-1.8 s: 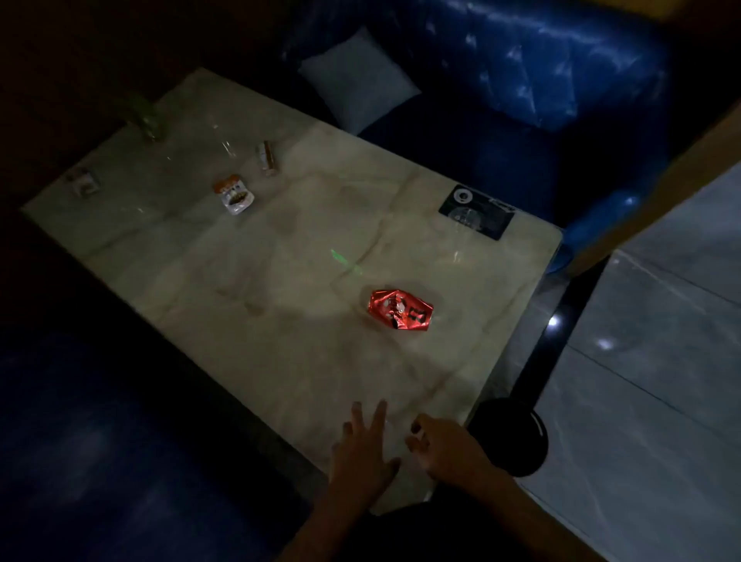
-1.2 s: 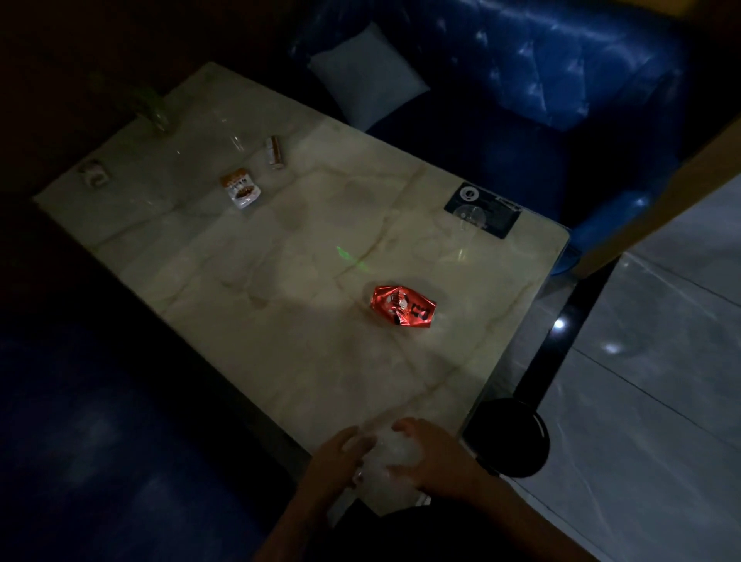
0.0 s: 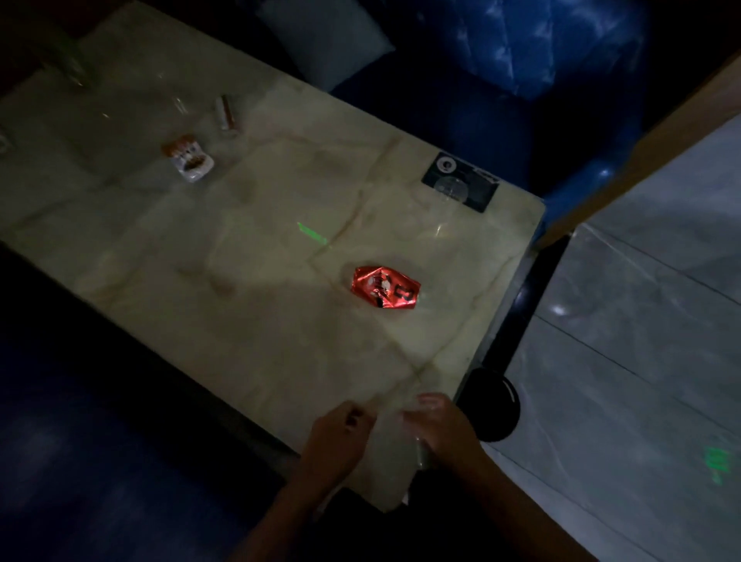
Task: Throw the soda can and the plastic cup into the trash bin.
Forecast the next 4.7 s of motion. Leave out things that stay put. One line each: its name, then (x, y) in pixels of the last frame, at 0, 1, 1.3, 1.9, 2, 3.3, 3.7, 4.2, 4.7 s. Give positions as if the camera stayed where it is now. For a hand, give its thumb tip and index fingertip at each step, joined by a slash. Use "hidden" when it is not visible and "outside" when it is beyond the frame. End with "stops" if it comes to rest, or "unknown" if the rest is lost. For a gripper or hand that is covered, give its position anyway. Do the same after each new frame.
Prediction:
crushed red soda can: (386, 287) (388, 283) (389, 282) (371, 289) (366, 300) (320, 416) (419, 465) (626, 487) (599, 393)
clear plastic cup: (424, 429) (421, 355) (423, 356) (438, 345) (441, 324) (361, 418) (452, 476) (642, 513) (633, 459)
left hand: (371, 414)/(369, 428) (384, 335)/(389, 286) (372, 320)/(383, 272) (368, 306)/(371, 297) (366, 317)/(370, 307) (319, 396)/(339, 382) (453, 443)/(443, 417) (671, 492)/(625, 445) (635, 395)/(606, 361)
right hand: (398, 420)/(410, 414) (402, 364)/(420, 335) (403, 368)/(422, 335) (414, 340)/(424, 326) (416, 317)/(425, 306) (325, 444)/(342, 396) (423, 487)/(426, 444) (627, 530)/(611, 484) (624, 445)/(629, 433)

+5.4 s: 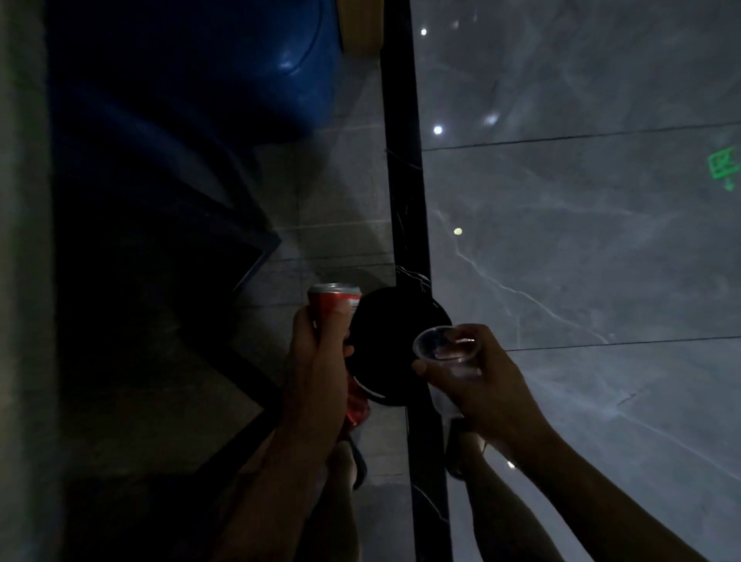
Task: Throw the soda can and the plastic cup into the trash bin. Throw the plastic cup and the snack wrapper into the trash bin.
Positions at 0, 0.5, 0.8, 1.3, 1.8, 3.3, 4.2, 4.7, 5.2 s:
crushed red soda can: (337, 342) (352, 329) (376, 342) (389, 333) hidden hidden (396, 335) stops
clear plastic cup: (448, 362) (408, 335) (434, 318) (434, 324) (434, 323) hidden hidden hidden hidden
left hand: (341, 303)/(343, 304) (371, 300)/(360, 302) (392, 309)/(384, 317) (406, 330)/(391, 327) (403, 331)/(389, 312) (410, 371)/(364, 313) (456, 389)/(366, 229) outside outside
right hand: (420, 374)/(441, 336) (391, 337)/(408, 318) (413, 323)/(431, 306) (415, 335)/(432, 312) (415, 331)/(431, 314) (415, 353)/(439, 312) outside unknown

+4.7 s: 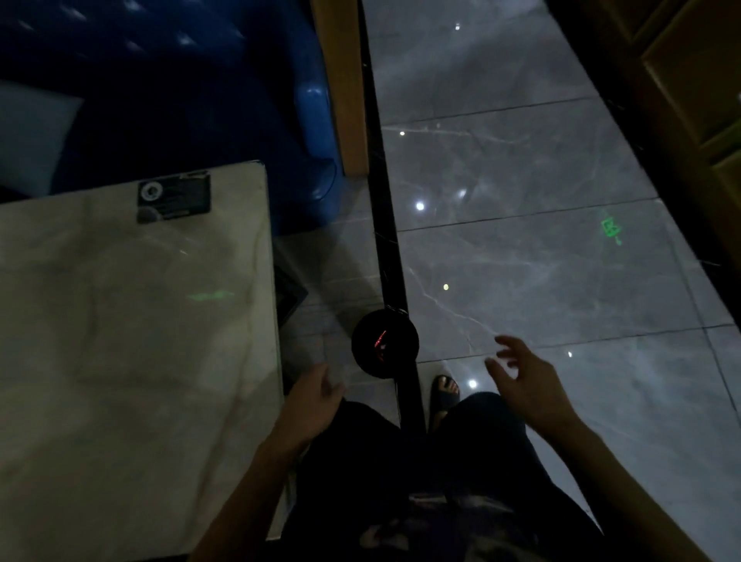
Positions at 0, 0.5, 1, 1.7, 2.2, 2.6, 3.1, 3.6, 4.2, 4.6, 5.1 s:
clear plastic cup: (150, 227) (150, 227) (150, 227) (150, 227) (150, 227) (150, 227) (150, 227) (150, 227) (148, 224) (135, 206) (119, 192)
left hand: (343, 384)/(334, 371) (420, 330)/(406, 319) (381, 339)/(367, 335) (418, 125)/(405, 130) (349, 204)/(335, 214) unknown
right hand: (489, 364)/(497, 343) (566, 405)/(570, 394) (511, 260)/(509, 257) (535, 121)/(533, 125) (374, 94)/(371, 100) (273, 134)/(274, 143) (220, 156)/(223, 164) (198, 182)/(177, 191) (186, 176)/(166, 187) (123, 162)/(127, 180) (127, 163)/(125, 165)

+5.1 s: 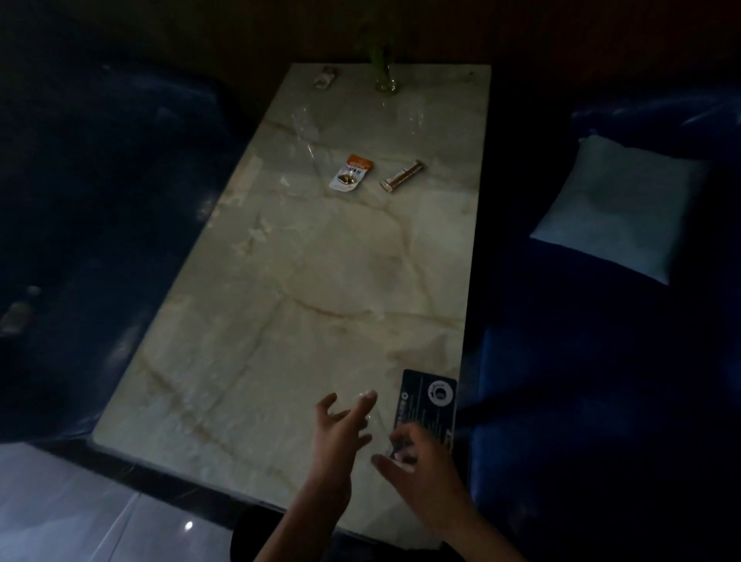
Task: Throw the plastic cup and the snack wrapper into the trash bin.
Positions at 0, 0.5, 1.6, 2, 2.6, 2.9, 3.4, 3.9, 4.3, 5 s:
clear plastic cup: (365, 419) (355, 428) outside outside (27, 556) outside (41, 423) (123, 354) (162, 317) (204, 261)
left hand: (377, 396)/(347, 392) (371, 434)/(337, 411) outside outside outside outside outside (15, 293)/(15, 292) (121, 238)/(130, 239) (219, 201)/(240, 196)
right hand: (370, 457)/(386, 442) (349, 428)/(360, 404) outside outside outside/(31, 531) outside/(1, 446) (18, 422)/(50, 408) (109, 344)/(137, 344) (149, 296)/(178, 313) (198, 242)/(222, 260)

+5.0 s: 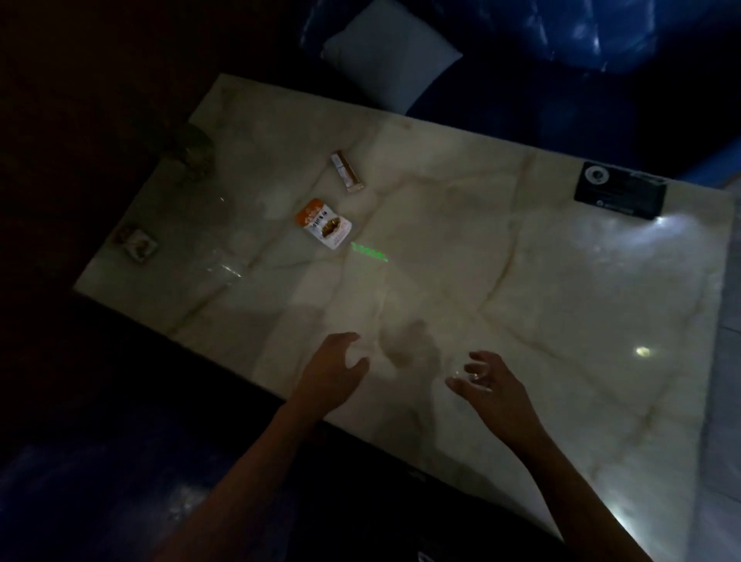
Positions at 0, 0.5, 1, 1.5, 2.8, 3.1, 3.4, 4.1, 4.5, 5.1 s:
clear plastic cup: (468, 380) (363, 310) (349, 324) (353, 326) (302, 287) (379, 317) (511, 493) outside outside outside
orange and white snack wrapper: (323, 222) (323, 222) (323, 222) (326, 229) (300, 277) (330, 285) (409, 341) (590, 529) (599, 459) outside
left hand: (367, 360)/(356, 336) (302, 329)/(302, 298) (312, 227)/(309, 250) (318, 223)/(306, 237) (308, 253)/(335, 257) (347, 263)/(369, 272) (436, 333)/(448, 345) (624, 540)/(625, 548) (636, 466)/(646, 474) outside
right hand: (447, 381)/(467, 355) (339, 311)/(371, 303) (331, 321)/(367, 314) (331, 326)/(383, 304) (290, 279)/(297, 275) (376, 308)/(401, 304) (509, 466)/(526, 475) outside outside outside

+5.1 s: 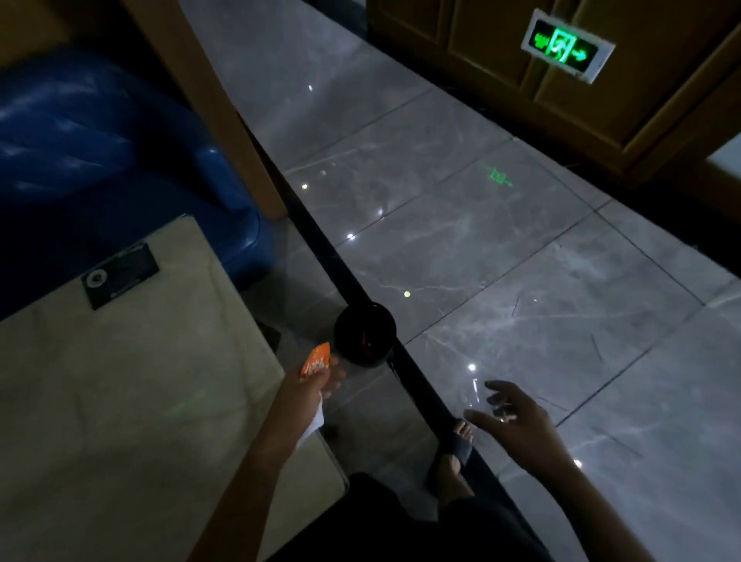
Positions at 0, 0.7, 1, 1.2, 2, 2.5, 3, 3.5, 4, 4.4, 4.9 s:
clear plastic cup: (486, 403) (408, 279) (414, 255) (414, 249) (376, 315) (363, 329) hidden hidden hidden hidden hidden
orange and white snack wrapper: (313, 389) (293, 387) (315, 334) (350, 323) (364, 347) (367, 355) (369, 351) (362, 337) (371, 338) (359, 322) (359, 322)
left hand: (327, 373)/(336, 366) (292, 368)/(296, 369) (321, 320)/(319, 319) (350, 308)/(355, 319) (364, 344)/(364, 346) (366, 350)/(368, 354) (369, 346)/(371, 350) (361, 336)/(357, 334) (377, 337)/(369, 339) (385, 341)/(352, 341) (380, 335)/(362, 340)
right hand: (466, 412)/(480, 382) (392, 287)/(399, 268) (399, 262)/(402, 247) (399, 254)/(400, 241) (373, 320)/(372, 310) (355, 336)/(358, 331) (374, 308)/(373, 301) (382, 308)/(380, 311) (381, 308)/(379, 311) (381, 308)/(379, 311) (387, 294)/(387, 291)

